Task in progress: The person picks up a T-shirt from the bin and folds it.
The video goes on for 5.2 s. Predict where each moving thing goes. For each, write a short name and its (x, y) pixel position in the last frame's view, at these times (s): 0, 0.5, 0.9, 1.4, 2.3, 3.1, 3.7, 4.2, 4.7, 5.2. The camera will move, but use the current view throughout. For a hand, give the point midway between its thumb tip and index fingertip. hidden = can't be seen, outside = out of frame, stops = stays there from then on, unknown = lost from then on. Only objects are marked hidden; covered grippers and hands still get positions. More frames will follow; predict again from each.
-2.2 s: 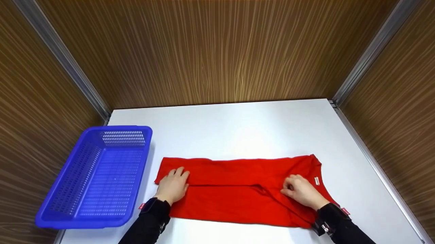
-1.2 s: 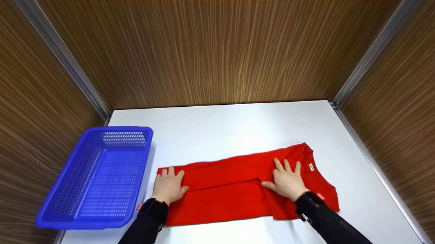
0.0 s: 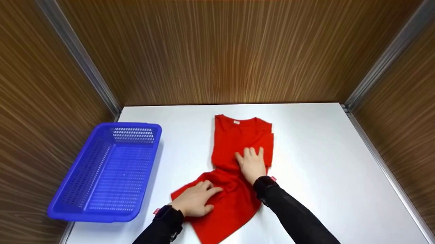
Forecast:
red T-shirt: (235, 174) (237, 169) (241, 164) (244, 159) (245, 160) (244, 165) (248, 180) (248, 175) stops
left hand: (221, 196) (228, 196) (228, 196) (226, 200) (218, 207) (223, 202) (229, 184) (232, 161) (225, 165) (232, 178)
right hand: (241, 155) (239, 166) (245, 163) (243, 163) (265, 208) (282, 206) (281, 187) (278, 164) (275, 164) (277, 173)

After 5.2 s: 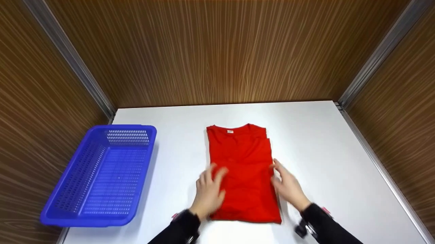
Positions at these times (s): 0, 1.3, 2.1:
red T-shirt: (243, 174) (242, 187) (245, 180)
left hand: (228, 178) (211, 180) (225, 154)
right hand: (273, 171) (277, 179) (273, 153)

